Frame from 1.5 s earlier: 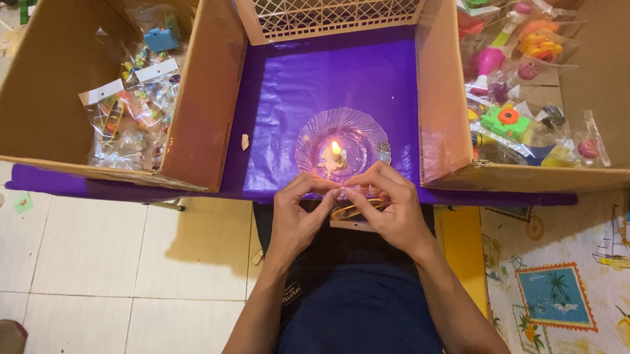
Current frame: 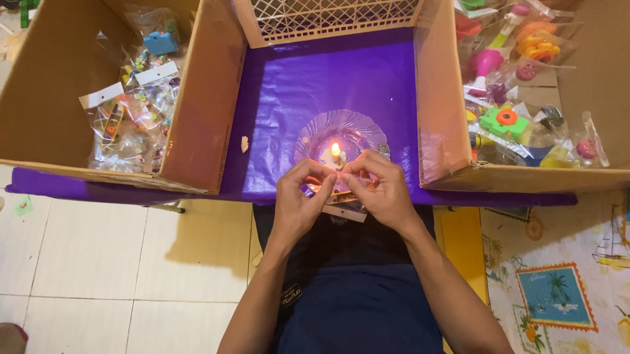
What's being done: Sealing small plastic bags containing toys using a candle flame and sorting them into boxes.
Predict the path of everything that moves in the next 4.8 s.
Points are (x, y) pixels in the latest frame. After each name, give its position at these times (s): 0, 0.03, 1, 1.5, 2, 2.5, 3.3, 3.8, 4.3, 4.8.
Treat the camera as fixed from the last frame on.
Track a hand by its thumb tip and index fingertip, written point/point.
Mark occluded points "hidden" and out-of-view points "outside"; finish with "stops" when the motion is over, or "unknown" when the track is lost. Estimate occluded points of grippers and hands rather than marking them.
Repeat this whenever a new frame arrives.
clear bag with yellow toy skateboard: (344, 197) (344, 197) (337, 190) (336, 189) (339, 187) (336, 187) (343, 187) (349, 207) (351, 212) (348, 214)
left hand: (337, 176)/(335, 174) (337, 175)/(335, 173) (329, 163)/(328, 160) (326, 162)/(325, 162) (333, 159)/(332, 159) (329, 158)/(327, 158) (333, 157)/(331, 158) (334, 175)/(335, 164) (322, 172)/(335, 175) (335, 184)/(337, 188)
right hand: (341, 175)/(341, 176) (341, 173)/(341, 175) (346, 164)/(346, 167) (345, 162)/(346, 162) (351, 156)/(350, 159) (347, 159)/(348, 159) (353, 157)/(354, 158) (353, 181)/(353, 182) (364, 181)/(363, 176) (356, 185)/(357, 177)

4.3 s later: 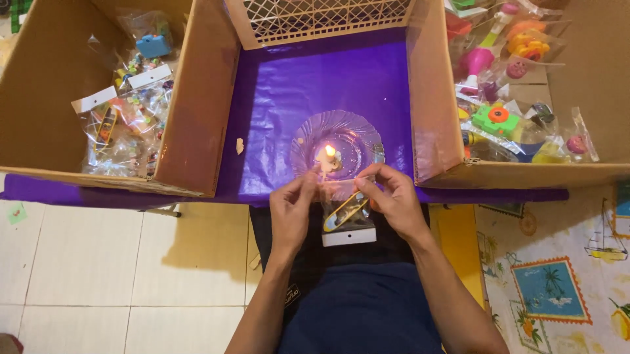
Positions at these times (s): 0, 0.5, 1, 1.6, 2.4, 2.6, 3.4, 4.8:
clear bag with yellow toy skateboard: (345, 211) (342, 214) (348, 208) (349, 195) (344, 181) (342, 181) (329, 195) (327, 187)
left hand: (315, 173)/(328, 176) (329, 184)/(331, 189) (327, 186)/(319, 171) (325, 176)/(313, 163) (316, 161)/(302, 150) (315, 161)/(300, 149) (301, 176)/(287, 168) (311, 163)/(312, 164)
right hand: (357, 180)/(357, 176) (350, 185)/(350, 177) (349, 176)/(350, 179) (350, 162)/(347, 161) (348, 150)/(350, 153) (346, 151)/(347, 154) (332, 164)/(333, 165) (346, 161)/(345, 162)

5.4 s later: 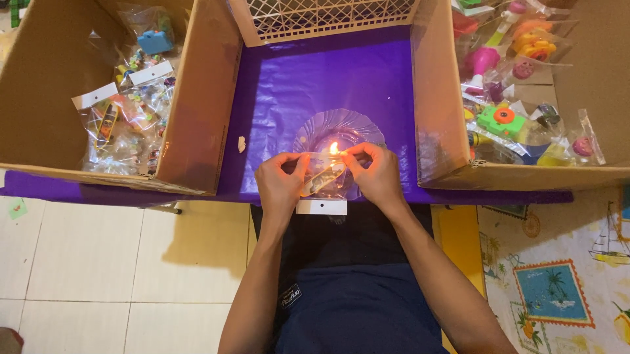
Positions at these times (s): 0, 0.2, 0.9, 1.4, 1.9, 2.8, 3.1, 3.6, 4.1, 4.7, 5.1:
clear bag with yellow toy skateboard: (324, 180) (327, 178) (346, 186) (347, 221) (350, 216) (340, 206) (334, 192) (326, 184) (324, 181) (329, 177) (336, 177)
left hand: (308, 158)/(309, 158) (312, 156)/(312, 154) (330, 162)/(330, 164) (348, 201)/(347, 196) (351, 199)/(354, 192) (323, 181)/(331, 183) (318, 168)/(319, 164) (306, 162)/(309, 160) (303, 161)/(305, 160) (309, 156)/(311, 155) (316, 155)/(316, 153)
right hand: (346, 159)/(345, 156) (348, 155)/(349, 153) (370, 161)/(369, 160) (362, 189)/(361, 188) (355, 195)/(354, 199) (358, 181)/(358, 182) (350, 169)/(350, 170) (344, 161)/(345, 159) (340, 159)/(343, 158) (349, 157)/(349, 156) (353, 155)/(356, 155)

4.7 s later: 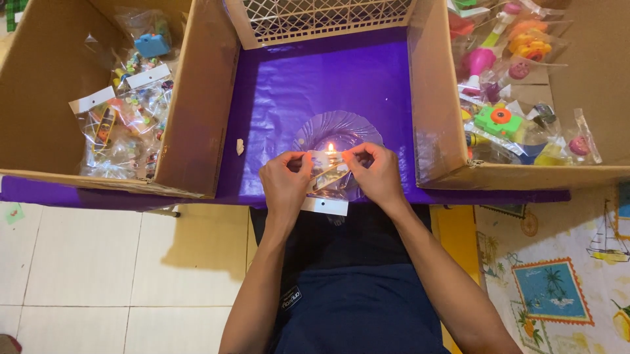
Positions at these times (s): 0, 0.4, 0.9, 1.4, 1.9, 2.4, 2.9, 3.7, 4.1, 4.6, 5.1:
clear bag with yellow toy skateboard: (328, 178) (335, 178) (337, 182) (326, 178) (337, 179) (340, 208) (340, 215) (343, 223) (338, 225) (343, 222) (345, 224)
left hand: (307, 157)/(310, 156) (314, 157)/(315, 154) (317, 159)/(318, 159) (303, 158)/(304, 158) (315, 159)/(315, 158) (317, 183)/(321, 187) (335, 185)/(336, 184) (315, 188)/(311, 162) (328, 192)/(316, 163) (327, 197)/(328, 183) (323, 201)/(321, 173)
right hand: (347, 158)/(347, 156) (351, 156)/(354, 155) (356, 159)/(358, 158) (342, 155)/(343, 155) (355, 157)/(358, 157) (359, 178)/(357, 178) (358, 182)/(358, 187) (353, 189)/(352, 194) (350, 192)/(348, 197) (358, 189)/(355, 193) (358, 190)/(355, 192)

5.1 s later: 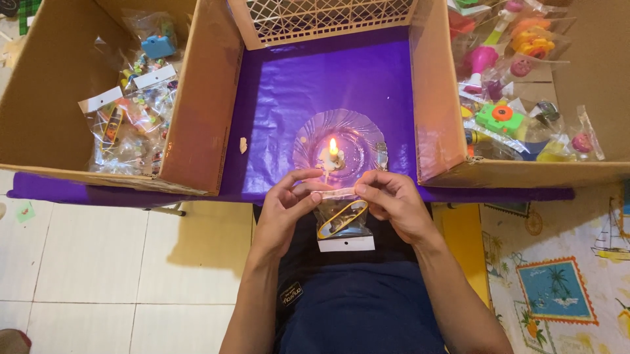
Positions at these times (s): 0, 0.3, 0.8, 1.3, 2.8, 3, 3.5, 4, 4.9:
clear bag with yellow toy skateboard: (344, 219) (343, 222) (344, 224) (344, 214) (464, 177) (512, 141) (535, 109) (524, 100) (524, 100)
left hand: (321, 197)/(320, 170) (322, 199)/(324, 173) (323, 200)/(329, 174) (324, 191)/(319, 179) (492, 134)/(496, 124) (543, 89)/(557, 78) (539, 73)/(536, 70) (509, 98)/(514, 86) (210, 116)/(208, 104)
right hand: (357, 186)/(354, 188) (356, 186)/(354, 189) (356, 187)/(353, 191) (365, 187)/(360, 187) (509, 173)/(520, 152) (561, 136)/(575, 122) (598, 94)/(623, 72) (586, 95)/(608, 72) (234, 125)/(214, 104)

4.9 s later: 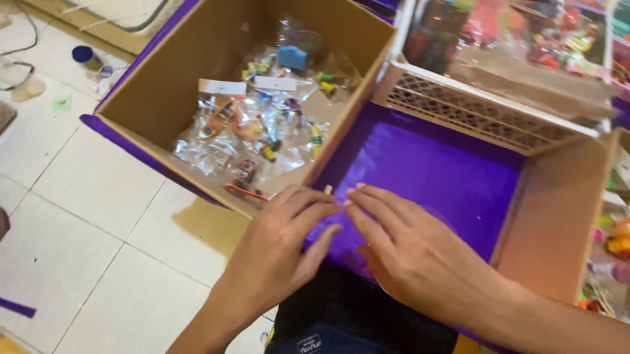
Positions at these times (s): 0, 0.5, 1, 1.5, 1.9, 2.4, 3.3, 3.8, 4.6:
clear bag with orange toy skateboard: (247, 193) (247, 193) (254, 181) (243, 166) (221, 153) (307, 310) outside outside outside
left hand: (340, 227)/(343, 208) (212, 168)/(213, 173) (236, 189)/(238, 200) (209, 170)/(217, 178) (197, 146)/(201, 140) (277, 296)/(269, 264) outside outside outside
right hand: (357, 243)/(348, 208) (271, 134)/(257, 135) (288, 178)/(277, 202) (267, 161)/(265, 161) (273, 143)/(262, 140) (390, 297)/(390, 301) outside outside outside

